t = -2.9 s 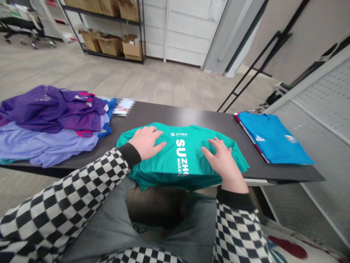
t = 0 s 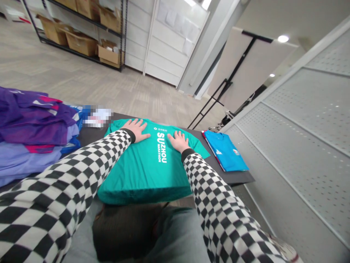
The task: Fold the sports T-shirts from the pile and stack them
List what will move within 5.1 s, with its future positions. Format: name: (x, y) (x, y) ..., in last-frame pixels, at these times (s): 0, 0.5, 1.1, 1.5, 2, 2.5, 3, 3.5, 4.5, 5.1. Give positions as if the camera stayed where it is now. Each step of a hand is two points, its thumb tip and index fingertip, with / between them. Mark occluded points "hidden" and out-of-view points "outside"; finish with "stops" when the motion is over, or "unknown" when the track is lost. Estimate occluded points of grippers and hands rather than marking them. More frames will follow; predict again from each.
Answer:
teal Suzhou Marathon T-shirt: (153, 161) (155, 161) (156, 162) (162, 161) (163, 161) (164, 162) (161, 163) (156, 161) stops
left hand: (151, 134)/(146, 123) (151, 135)/(146, 124) (151, 134)/(146, 124) (150, 133)/(147, 121) (102, 142)/(108, 138) (113, 149)/(113, 135) (136, 139)/(131, 128) (142, 130)/(136, 122) (156, 131)/(151, 122) (155, 134)/(151, 124)
right hand: (169, 134)/(176, 131) (207, 151)/(204, 148) (197, 147)/(199, 143) (190, 147)/(194, 142) stops

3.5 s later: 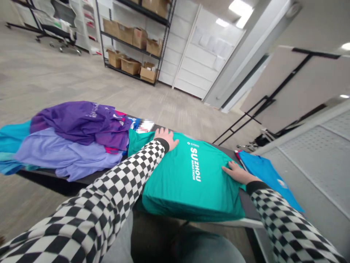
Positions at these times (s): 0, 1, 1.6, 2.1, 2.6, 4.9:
teal Suzhou Marathon T-shirt: (189, 175) (185, 174) (184, 175) (180, 177) (177, 174) (189, 179)
left hand: (179, 143)/(172, 134) (189, 145)/(184, 135) (188, 148)/(184, 137) (187, 148)/(182, 137) (186, 147)/(182, 136) (194, 110)/(205, 105)

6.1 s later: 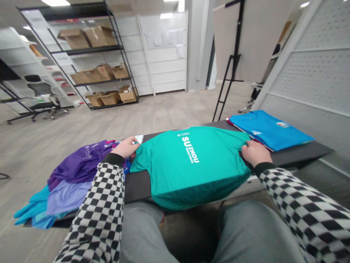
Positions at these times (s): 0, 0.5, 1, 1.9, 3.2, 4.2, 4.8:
teal Suzhou Marathon T-shirt: (191, 167) (204, 165) (202, 163) (196, 160) (196, 159) (197, 162) (198, 161)
left hand: (140, 145)/(138, 144) (196, 127)/(192, 126) (165, 138)/(168, 136) (165, 134)/(167, 133) (179, 146)/(180, 146) stops
right hand: (246, 145)/(245, 146) (246, 145)/(246, 146) (247, 145)/(247, 142) (197, 156)/(191, 156) (170, 195)/(171, 192) (191, 194)/(193, 197) (197, 190)/(198, 193)

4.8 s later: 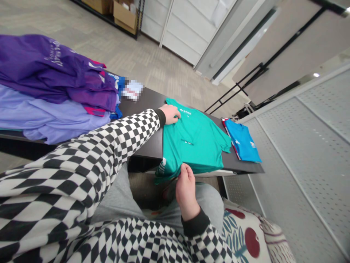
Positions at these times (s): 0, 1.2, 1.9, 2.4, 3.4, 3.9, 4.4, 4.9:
left hand: (177, 119)/(179, 119) (189, 138)/(192, 129) (193, 134)/(194, 135) (191, 146)/(196, 142) (189, 136)/(192, 129) (189, 137)/(192, 129) (189, 137)/(193, 128) (190, 135)/(195, 126)
right hand: (183, 165)/(179, 167) (180, 165)/(176, 168) (180, 164)/(176, 166) (177, 165)/(175, 170) (167, 171)/(167, 171) (162, 176)/(161, 174) (162, 175)/(163, 175) (161, 175)/(162, 177)

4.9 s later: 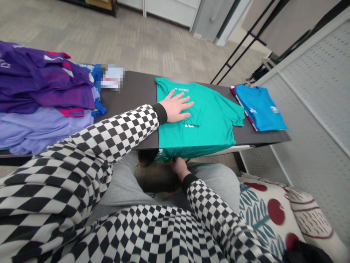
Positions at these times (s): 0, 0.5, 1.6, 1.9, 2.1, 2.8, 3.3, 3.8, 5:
teal Suzhou Marathon T-shirt: (195, 121) (193, 124) (193, 125) (192, 125) (186, 127) (180, 127) (184, 126) (188, 126) (183, 124)
left hand: (189, 115)/(194, 104) (182, 104)/(185, 99) (162, 89)/(163, 86) (168, 96)/(172, 95) (167, 98)/(172, 98) (171, 95)/(172, 99) (166, 94)/(173, 97) (171, 96)/(172, 98) (171, 98)/(171, 97)
right hand: (170, 161)/(172, 163) (161, 168)/(164, 169) (244, 118)/(244, 122) (250, 96)/(250, 105) (204, 107)/(204, 103) (185, 101)/(179, 96) (187, 87)/(185, 89) (208, 87)/(206, 86) (216, 118)/(214, 118)

